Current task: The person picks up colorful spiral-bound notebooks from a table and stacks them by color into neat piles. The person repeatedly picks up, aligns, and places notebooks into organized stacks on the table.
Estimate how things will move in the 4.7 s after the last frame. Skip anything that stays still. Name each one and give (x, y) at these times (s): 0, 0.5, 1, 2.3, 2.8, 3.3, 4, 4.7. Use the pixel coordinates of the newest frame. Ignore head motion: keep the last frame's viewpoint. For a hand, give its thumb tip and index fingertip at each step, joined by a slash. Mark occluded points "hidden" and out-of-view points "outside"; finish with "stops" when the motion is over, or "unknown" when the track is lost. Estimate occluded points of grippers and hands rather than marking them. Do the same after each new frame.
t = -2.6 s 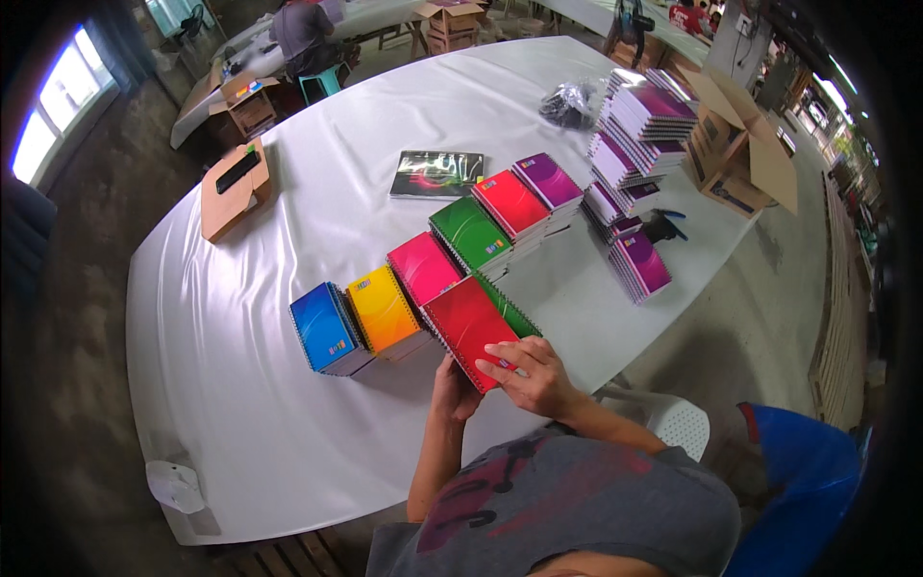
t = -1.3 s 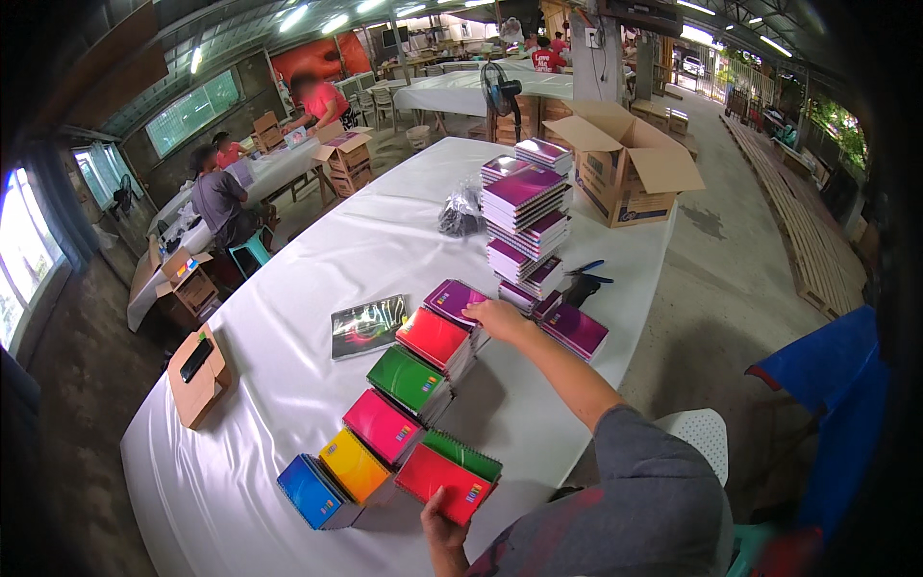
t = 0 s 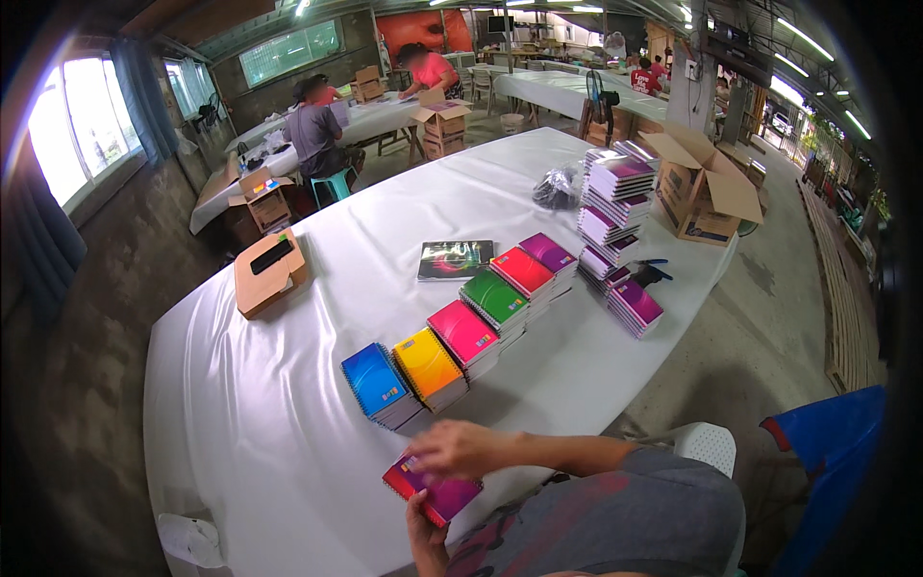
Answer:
bundle of assorted spiral notebooks: (431, 488) (399, 499) (402, 490) (387, 486) (391, 472) (416, 474) (415, 459) (429, 470)
purple spiral notebook: (441, 485) (399, 502) (399, 491) (384, 488) (373, 480) (413, 470) hidden hidden
blue spiral notebook: (374, 378) (374, 378) (370, 377) (372, 376) (331, 420) (396, 483) (393, 470) (396, 477)
yellow spiral notebook: (427, 362) (427, 362) (427, 362) (427, 362) (427, 362) (427, 362) (419, 446) (434, 466)
left hand: (421, 491)/(428, 474) (387, 512)/(394, 493) (387, 502)/(398, 487) (374, 496)/(384, 481) (367, 478)/(389, 463) (399, 490)/(411, 474) (399, 473)/(418, 456) (420, 481)/(429, 465)
right hand: (437, 484)/(415, 465) (388, 410)/(371, 387) (392, 415)/(377, 398) (388, 413)/(376, 393) (394, 424)/(366, 411) (446, 382)/(430, 357) (444, 482)/(428, 475) (487, 357)/(473, 342)

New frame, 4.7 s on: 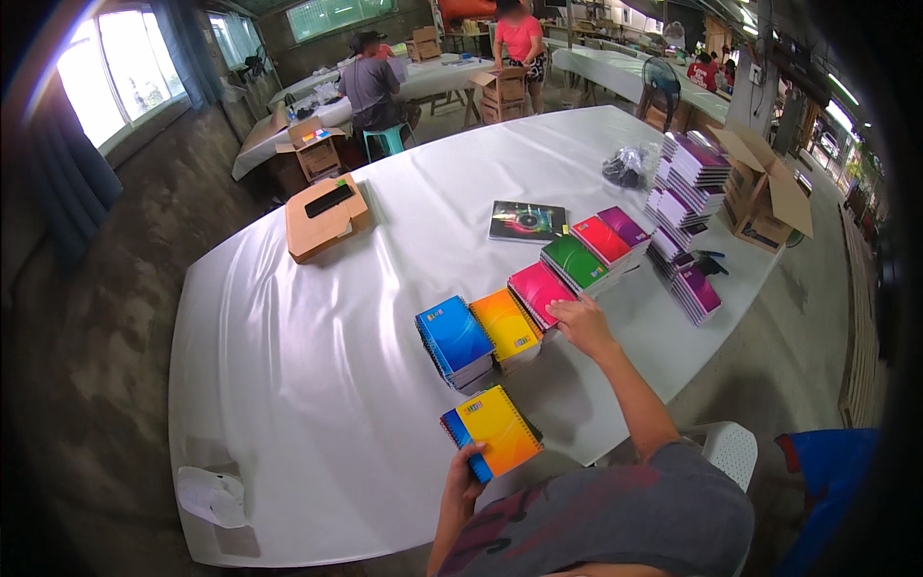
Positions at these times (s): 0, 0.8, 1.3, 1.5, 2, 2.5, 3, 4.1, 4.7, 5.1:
bundle of assorted spiral notebooks: (492, 434) (507, 426) (509, 415) (511, 412) (523, 409) (531, 410) (523, 419) (523, 427) (533, 413) (522, 408)
pink spiral notebook: (542, 293) hidden hidden hidden (524, 423) (533, 410) (526, 417) (528, 425) (522, 416) hidden
purple spiral notebook: (623, 225) (623, 225) (623, 225) (623, 225) (623, 225) (623, 225) (621, 224) (631, 255) (553, 425) (531, 428)
left hand: (483, 445)/(490, 429) (500, 462)/(483, 414) (528, 435)/(485, 400) (528, 438)/(488, 400) (534, 434)/(505, 401) (526, 410)/(523, 400) (517, 418)/(513, 411) (512, 421)/(516, 420) (533, 433)/(519, 401) (547, 429)/(505, 399)
right hand: (561, 322)/(550, 306) (522, 453)/(521, 374) (517, 435)/(516, 383) (511, 437)/(513, 398) (523, 438)/(525, 401) (618, 270)/(598, 236) (631, 261)/(610, 231) (646, 262)/(645, 259) (551, 430)/(545, 368) (523, 430)/(529, 385)

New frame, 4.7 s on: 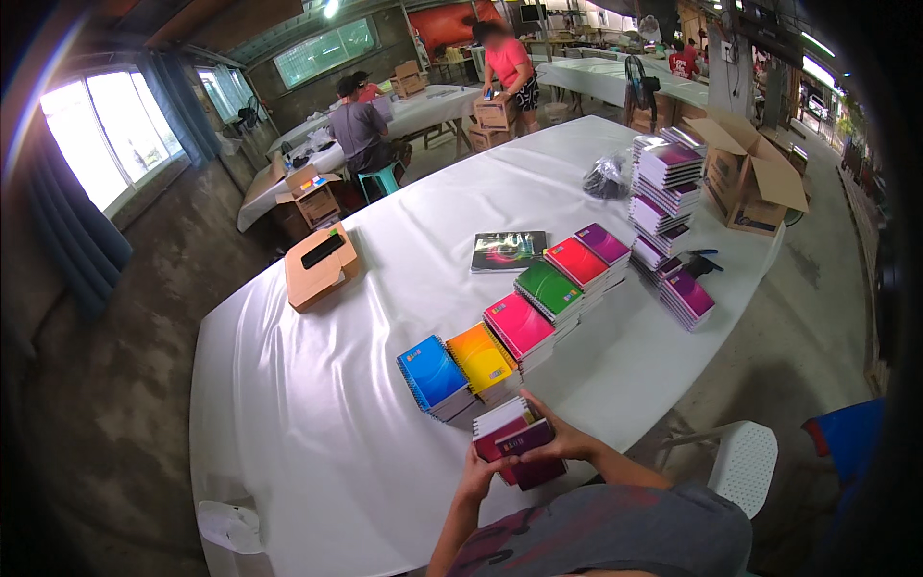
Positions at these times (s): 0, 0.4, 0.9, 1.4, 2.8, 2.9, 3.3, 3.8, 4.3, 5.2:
bundle of assorted spiral notebooks: (515, 440) (511, 435) (510, 442) (512, 441) (510, 439) (511, 440) (512, 440) (525, 451) (679, 335) (689, 292)
purple spiral notebook: (531, 452) (518, 454) hidden hidden hidden hidden hidden (524, 458) (684, 330) (694, 283)
left hand: (516, 459)/(504, 429) (534, 454)/(492, 427) (528, 462)/(493, 433) (530, 460)/(494, 434) (517, 473)/(484, 452) (514, 466)/(483, 453) (502, 461)/(479, 423) (518, 471)/(513, 445) (556, 443)/(546, 436) (556, 451)/(547, 445)
right hand: (529, 456)/(523, 396) (515, 456)/(519, 411) (512, 464)/(518, 424) (531, 482)/(541, 447) (523, 458)/(530, 397) (525, 459)/(531, 399) (526, 460)/(529, 399) (535, 475)/(539, 429) (690, 341)/(685, 336) (697, 279)/(691, 287)

